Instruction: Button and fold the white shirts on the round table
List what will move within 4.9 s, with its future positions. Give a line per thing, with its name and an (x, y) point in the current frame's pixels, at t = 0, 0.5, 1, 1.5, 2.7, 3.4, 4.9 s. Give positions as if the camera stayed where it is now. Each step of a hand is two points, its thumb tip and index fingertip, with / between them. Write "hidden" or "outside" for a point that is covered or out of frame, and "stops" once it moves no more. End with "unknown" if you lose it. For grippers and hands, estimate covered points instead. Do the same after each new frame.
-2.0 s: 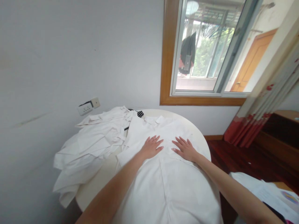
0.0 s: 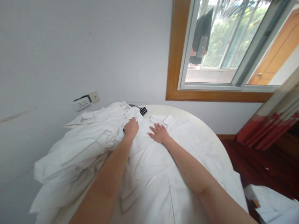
white collared shirt: (164, 171) (164, 169) (167, 169) (166, 170) (167, 170) (168, 170) (174, 198)
left hand: (137, 122)/(134, 121) (151, 127)/(151, 124) (152, 128)/(149, 123) (145, 131)/(147, 127) (134, 126)/(131, 123) (131, 123)/(133, 120) (122, 168)/(133, 157)
right hand: (148, 134)/(150, 127) (162, 125)/(162, 123) (168, 127)/(171, 122) (170, 127)/(172, 123) (192, 123)/(195, 124) (200, 121)/(196, 116) (222, 164)/(211, 157)

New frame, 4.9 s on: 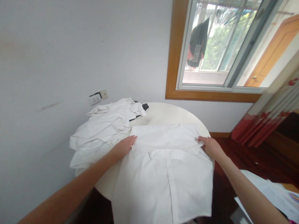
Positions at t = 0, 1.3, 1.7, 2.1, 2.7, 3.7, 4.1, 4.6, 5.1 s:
white collared shirt: (167, 167) (166, 157) (164, 157) (164, 158) (164, 155) (164, 156) (164, 155) (163, 155) (164, 151)
left hand: (129, 145)/(137, 139) (128, 144)/(135, 140) (144, 122)/(144, 120) (137, 124)/(137, 123) (151, 123)/(153, 120) (151, 125)/(150, 120) (161, 136)/(161, 129) (146, 130)/(145, 125) (149, 131)/(150, 128)
right hand: (205, 145)/(198, 140) (200, 144)/(189, 138) (183, 121)/(181, 120) (186, 123)/(185, 123) (179, 121)/(178, 119) (180, 122)/(181, 118) (164, 134)/(164, 128) (184, 127)/(187, 123) (183, 128)/(181, 126)

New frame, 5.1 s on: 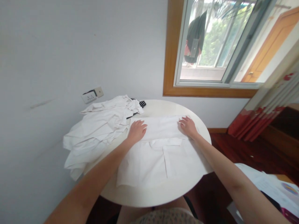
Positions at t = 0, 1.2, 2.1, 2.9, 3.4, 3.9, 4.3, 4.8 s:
white collared shirt: (163, 148) (163, 147) (163, 139) (163, 128) stops
left hand: (146, 128)/(147, 125) (118, 158)/(130, 154) (131, 151)/(130, 155) (135, 125)/(132, 125) (130, 121)/(128, 122) (129, 125)/(129, 124) (156, 121)/(157, 121) (155, 116)/(153, 118)
right hand: (181, 124)/(179, 122) (213, 148)/(196, 143) (210, 169)/(198, 163) (190, 124)/(190, 123) (193, 113)/(195, 116) (191, 118)/(193, 120) (182, 122)/(180, 123) (183, 118)/(184, 118)

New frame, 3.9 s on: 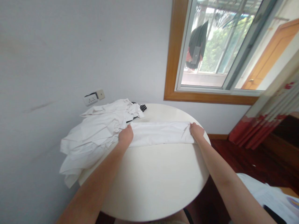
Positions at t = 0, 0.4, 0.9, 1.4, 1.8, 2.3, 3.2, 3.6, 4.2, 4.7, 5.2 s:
left hand: (129, 129)/(129, 129) (157, 126)/(157, 126) (155, 122)/(154, 123) (151, 125)/(150, 126) (150, 123)/(148, 124) (145, 123)/(146, 120) (154, 131)/(156, 128) (161, 134)/(164, 130) (166, 141)/(167, 134) (162, 133)/(163, 128) (162, 133)/(161, 128)
right hand: (192, 124)/(193, 126) (182, 129)/(180, 129) (184, 124)/(184, 124) (178, 119)/(178, 120) (186, 122)/(183, 117) (182, 123)/(184, 119) (176, 129)/(178, 125) (181, 126)/(180, 126) (174, 130)/(173, 126) (168, 130)/(168, 125) (170, 128)/(168, 124)

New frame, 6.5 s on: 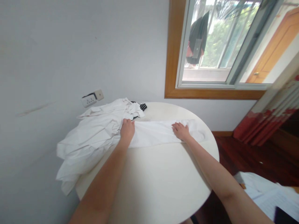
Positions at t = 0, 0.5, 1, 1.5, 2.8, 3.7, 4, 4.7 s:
white collared shirt: (164, 132) (163, 132) (162, 132) (162, 131) (174, 132) (186, 117) (190, 118) (190, 118)
left hand: (134, 122)/(131, 123) (135, 125)/(134, 121) (136, 129)/(130, 130) (131, 127)/(129, 129) (158, 130)/(157, 125) (153, 135)/(157, 133) (154, 137)/(158, 135) (128, 124)/(128, 116)
right hand: (174, 128)/(172, 126) (176, 127)/(178, 127) (180, 123)/(182, 124) (188, 125)/(189, 125) (183, 135)/(184, 130) (181, 121)/(182, 118) (184, 119)/(185, 117) (170, 126)/(168, 125)

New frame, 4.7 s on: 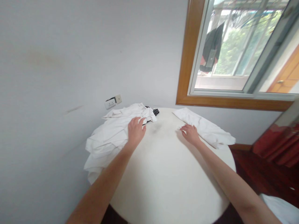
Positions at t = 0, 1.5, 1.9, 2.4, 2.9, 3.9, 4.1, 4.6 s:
white collared shirt: (119, 129) (151, 131) (154, 135) (162, 133) (165, 134) (156, 171) (156, 173) (158, 173)
right hand: (183, 132)/(180, 131) (177, 140)/(178, 136) (178, 138)/(179, 140) (194, 132)/(191, 131) (179, 137)/(181, 132) (175, 170)/(172, 174) (182, 148)/(178, 152) (181, 137)/(181, 138)

